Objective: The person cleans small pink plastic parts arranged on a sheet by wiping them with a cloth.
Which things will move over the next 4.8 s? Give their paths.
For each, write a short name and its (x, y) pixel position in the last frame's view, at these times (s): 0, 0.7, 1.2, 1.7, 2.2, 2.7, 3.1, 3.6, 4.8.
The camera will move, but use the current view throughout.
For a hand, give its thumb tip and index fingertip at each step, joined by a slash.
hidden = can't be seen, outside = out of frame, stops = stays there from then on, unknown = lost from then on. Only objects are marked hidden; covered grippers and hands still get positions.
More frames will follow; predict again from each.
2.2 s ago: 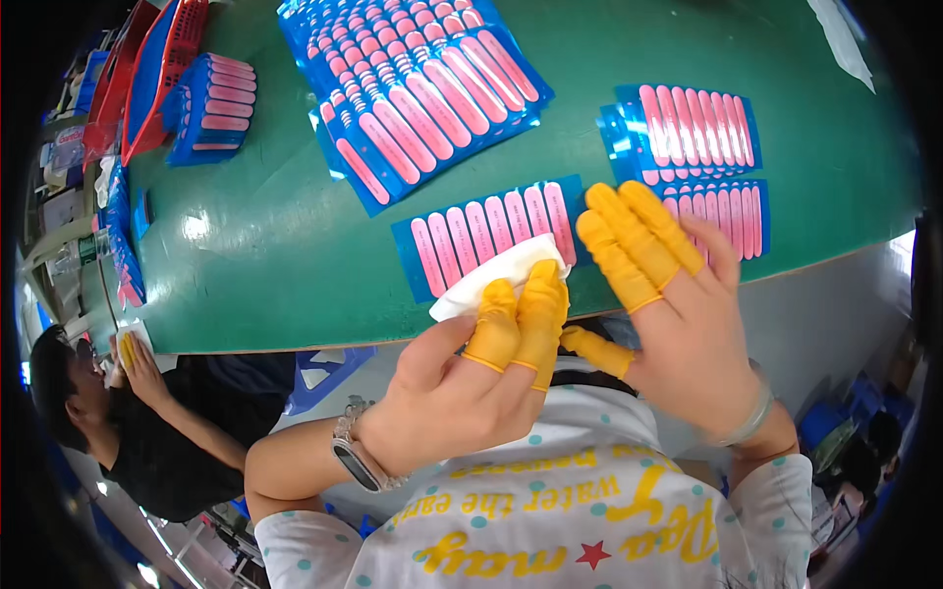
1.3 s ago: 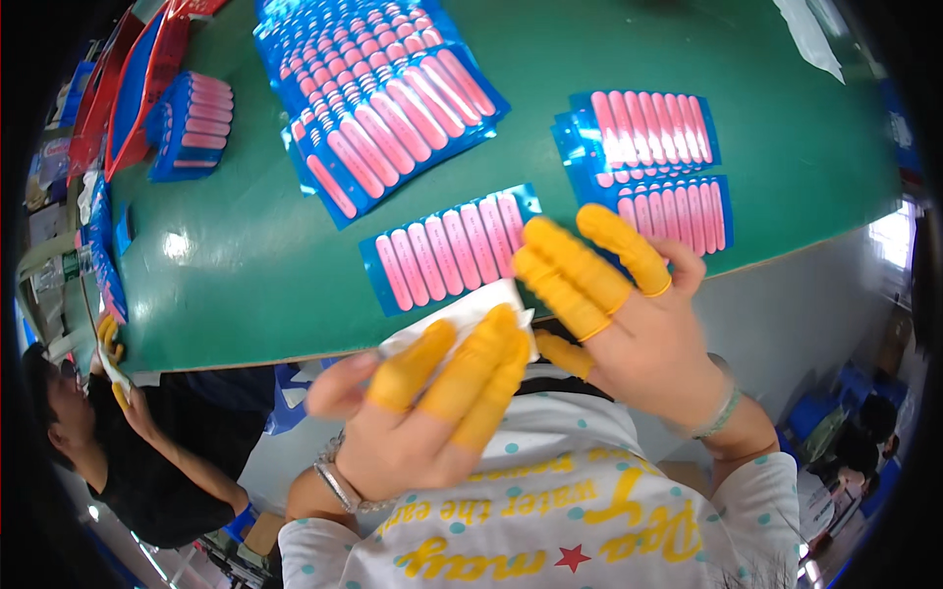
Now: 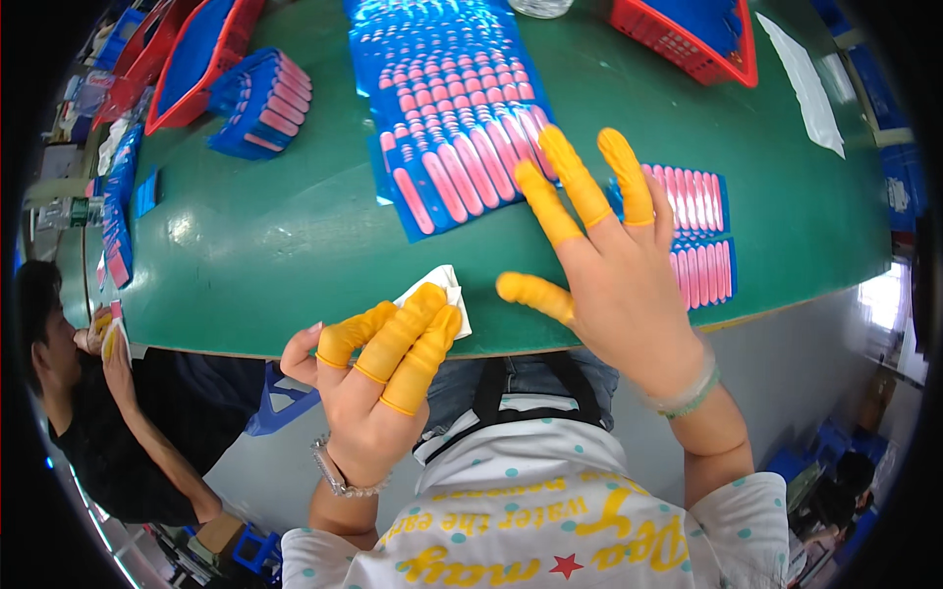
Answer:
white wiping cloth: (439, 294) (452, 311) (468, 341) (485, 334) (494, 317) (507, 287) (524, 276) (526, 217) (442, 307)
blue sheet of pink strips: (483, 166) (500, 290) (496, 296) (500, 293) (495, 286) (495, 280) (498, 280) (509, 282) (672, 279)
left hand: (425, 348)/(438, 323) (457, 374)/(482, 345) (463, 397)/(496, 376) (485, 399)/(515, 379) (499, 385)/(519, 354) (510, 372)/(529, 337) (506, 360)/(542, 329) (521, 305)/(545, 269) (425, 361)/(447, 335)
right hand: (511, 299)/(530, 186) (536, 398)/(536, 312) (549, 388)/(554, 294) (559, 372)/(564, 286) (558, 364)/(569, 287) (560, 368)/(574, 299) (570, 373)/(578, 302) (579, 366)/(587, 311) (729, 327)/(720, 288)

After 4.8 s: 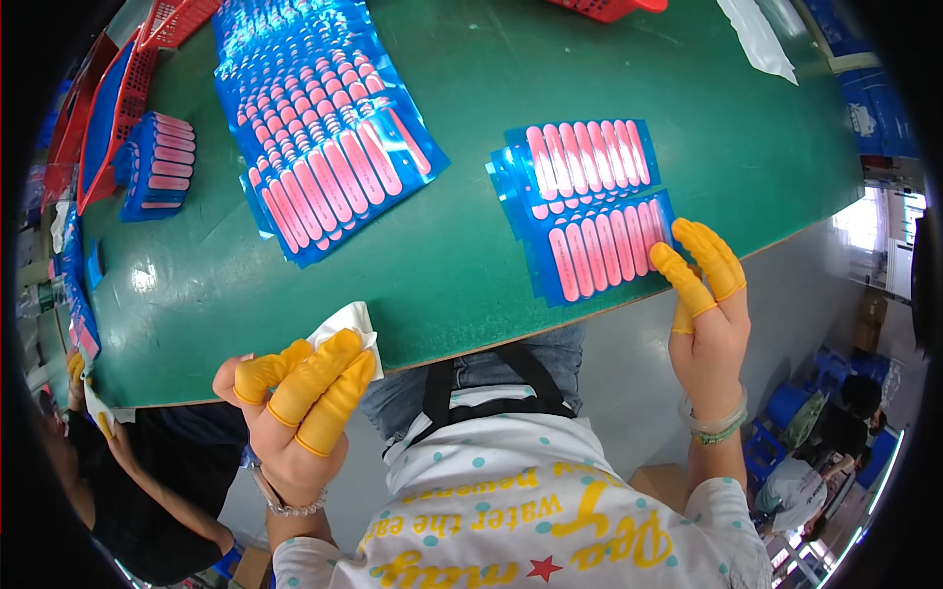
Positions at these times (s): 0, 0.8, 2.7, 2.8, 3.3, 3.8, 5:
white wiping cloth: (348, 331) (327, 274) (425, 256) (400, 298) (410, 350) (424, 348) (385, 382)
blue sheet of pink strips: (332, 186) (394, 313) (404, 320) (395, 319) (396, 318) (396, 320) (401, 314)
left hand: (346, 387)/(354, 360) (347, 347)/(350, 308) (414, 340)/(421, 288) (416, 376)/(430, 333) (417, 411)/(438, 384) (428, 413)/(450, 375) (374, 427)/(375, 406)
right hand: (683, 293)/(662, 253) (460, 407)/(441, 329) (494, 359)/(472, 316) (493, 357)/(471, 320) (498, 360)/(474, 319) (507, 357)/(491, 321) (502, 364)/(471, 332)

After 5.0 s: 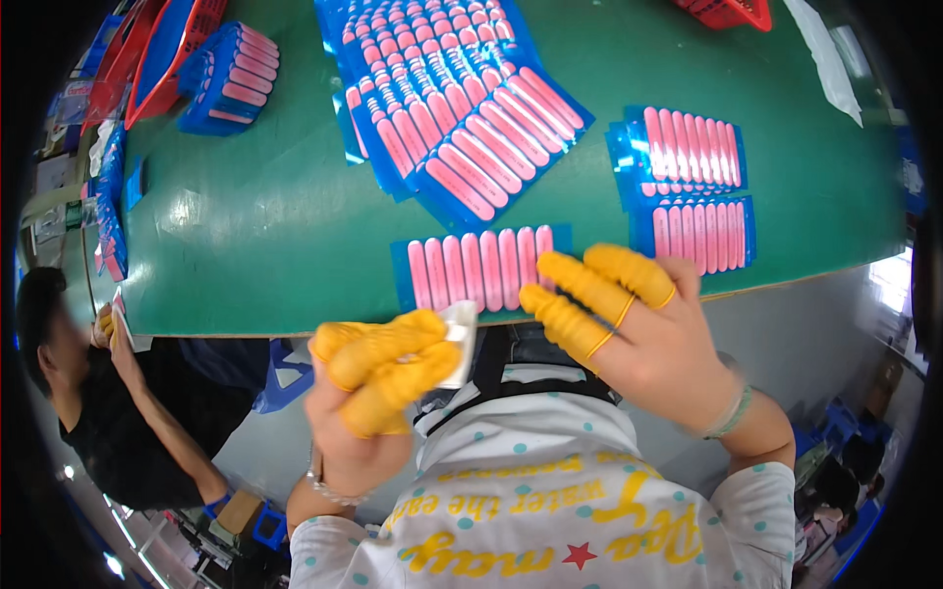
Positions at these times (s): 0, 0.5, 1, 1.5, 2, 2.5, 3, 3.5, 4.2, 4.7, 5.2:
white wiping cloth: (458, 336) (468, 350) (459, 279) (371, 269) (444, 264) (455, 298) (458, 286) (451, 279) (509, 277) (516, 287) (494, 286)
blue sheet of pink strips: (480, 269) (687, 156) (690, 146) stops
blue sheet of pink strips: (502, 144) (502, 144) (496, 150) (481, 219) (491, 262) (485, 263) (489, 258) (490, 259) (498, 251) (506, 260) (486, 249)
left hand: (436, 383)/(443, 360) (420, 370)/(443, 361) (410, 316)/(433, 295) (346, 305)/(357, 278) (453, 339)/(475, 297) (463, 372)/(483, 339) (465, 361)/(488, 323) (455, 344)/(485, 296) (504, 350)/(533, 304) (525, 354)/(538, 319) (493, 355)/(522, 321)
right hand: (578, 336)/(557, 297) (760, 234)/(748, 185) (570, 252)/(561, 153) (530, 345)/(532, 240) (531, 386)/(538, 286) (535, 372)/(544, 280) (538, 364)/(544, 276) (563, 359)/(560, 283) (560, 348)/(569, 280) (574, 340)/(578, 280) (576, 329)/(584, 272)

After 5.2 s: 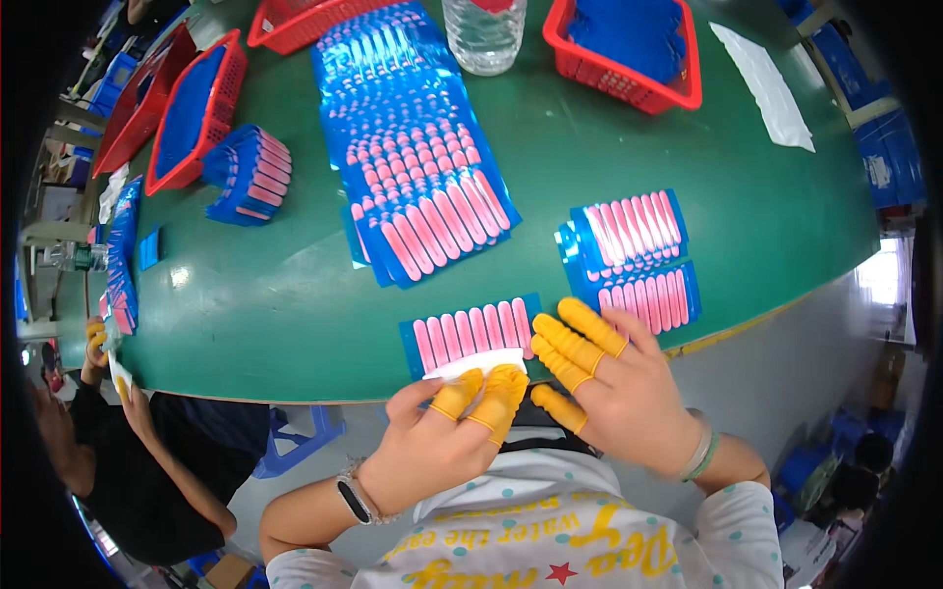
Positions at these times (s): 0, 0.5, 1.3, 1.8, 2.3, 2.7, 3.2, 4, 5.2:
white wiping cloth: (480, 364) (490, 359) (494, 366) (366, 330) (363, 334) (374, 326) (392, 297) (433, 361) (447, 372)
blue sheet of pink strips: (471, 336) (472, 342) (474, 332) (485, 337) (584, 306) (640, 232) (631, 230) stops
blue sheet of pink strips: (445, 224) (445, 224) (445, 224) (445, 224) (445, 224) (445, 224) (459, 297) (457, 335) (459, 337)
left hand: (482, 420)/(504, 391) (493, 408)/(517, 382) (493, 420)/(517, 382) (372, 367)/(375, 347) (365, 366)/(366, 348) (372, 362)/(382, 341) (384, 341)/(389, 309) (443, 411)/(457, 374) (459, 426)/(473, 388)
right hand: (549, 395)/(551, 349) (556, 397)/(555, 351) (559, 395)/(560, 352) (556, 400)/(549, 347) (649, 347)/(628, 323) (678, 278)/(657, 240) (506, 413)/(517, 322) (494, 430)/(497, 350) (519, 411)/(521, 336)

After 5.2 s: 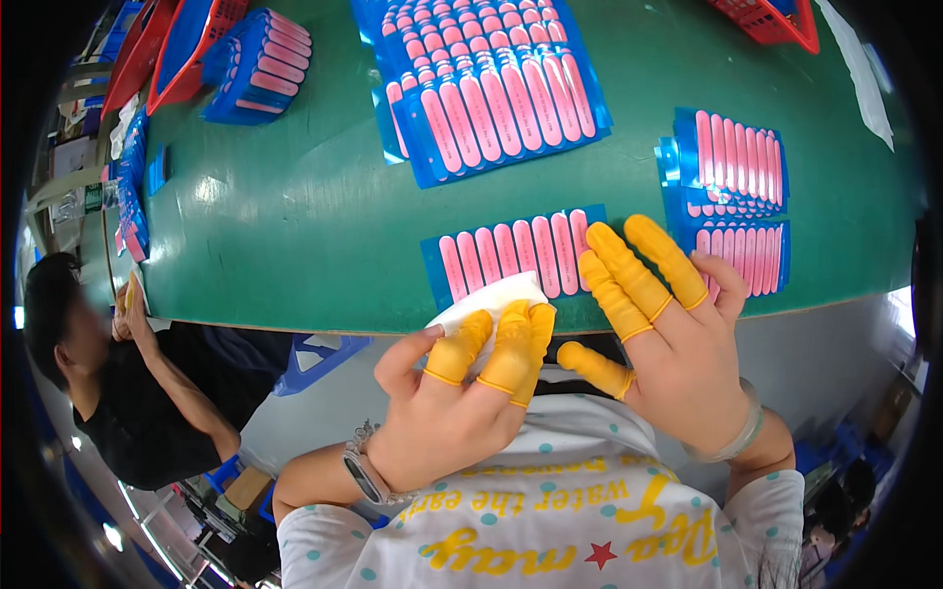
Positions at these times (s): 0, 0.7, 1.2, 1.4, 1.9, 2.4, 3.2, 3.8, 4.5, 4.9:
white wiping cloth: (491, 299) (520, 287) (532, 266) (547, 177) (536, 274) (476, 137) (309, 224) (299, 233) (340, 268) (667, 197)
blue sheet of pink strips: (514, 259) (512, 260) (517, 249) (521, 250) (516, 244) (530, 224) (550, 281) (648, 232) (744, 189) (744, 189)
left hand: (499, 367)/(522, 323) (526, 355)/(554, 307) (527, 349)/(556, 306) (530, 300)/(563, 247) (531, 358)/(564, 324) (443, 242)/(454, 185) (303, 265)/(291, 237) (300, 271)/(288, 243) (325, 302)/(325, 278) (595, 211)/(606, 151)
right hand: (574, 358)/(591, 266) (583, 358)/(601, 270) (594, 338)/(605, 255) (596, 338)/(606, 259) (608, 343)/(625, 261) (608, 336)/(628, 262) (631, 352)/(615, 322) (717, 327)/(697, 297) (726, 178)/(714, 107) (890, 142)/(811, 106)

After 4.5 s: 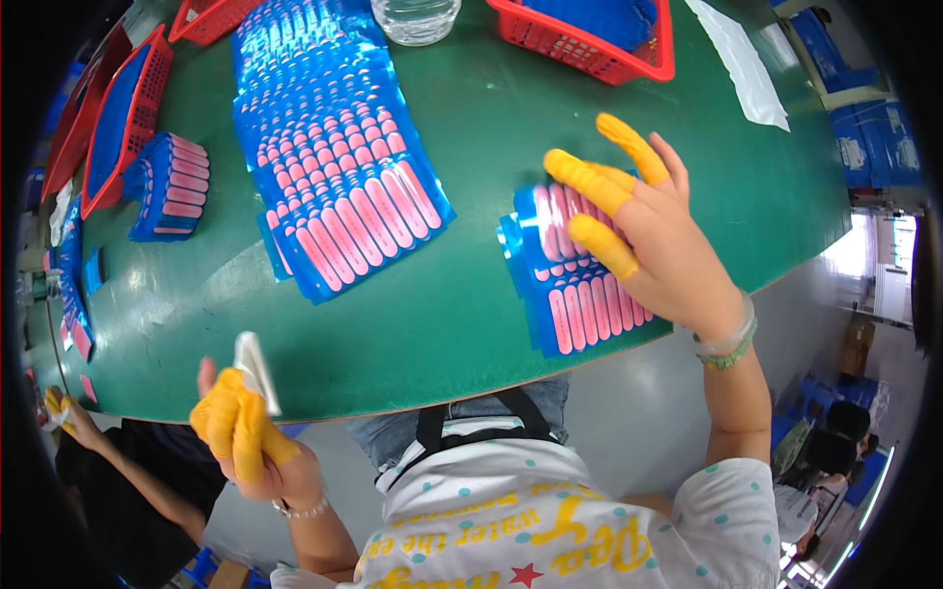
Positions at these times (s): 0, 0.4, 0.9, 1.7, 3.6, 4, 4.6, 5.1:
white wiping cloth: (256, 371) (500, 280) (450, 266) (543, 361) (610, 256) (393, 291) (247, 287) (183, 339)
clear plastic bottle: (415, 18) (415, 18) (415, 18) (415, 18) (415, 18) (415, 18) outside (340, 81)
left hand: (250, 400)/(246, 381) (432, 310)/(438, 253) (379, 291)/(380, 226) (505, 375)/(499, 356) (566, 293)/(601, 218) (400, 346)/(325, 230) (271, 362)/(212, 252) (243, 405)/(137, 304)
right hand: (581, 232)/(560, 169) (765, 142)/(676, 131) (663, 248)/(641, 137) (713, 271)/(693, 207) (636, 325)/(609, 217) (415, 287)/(393, 155) outside (418, 128)/outside

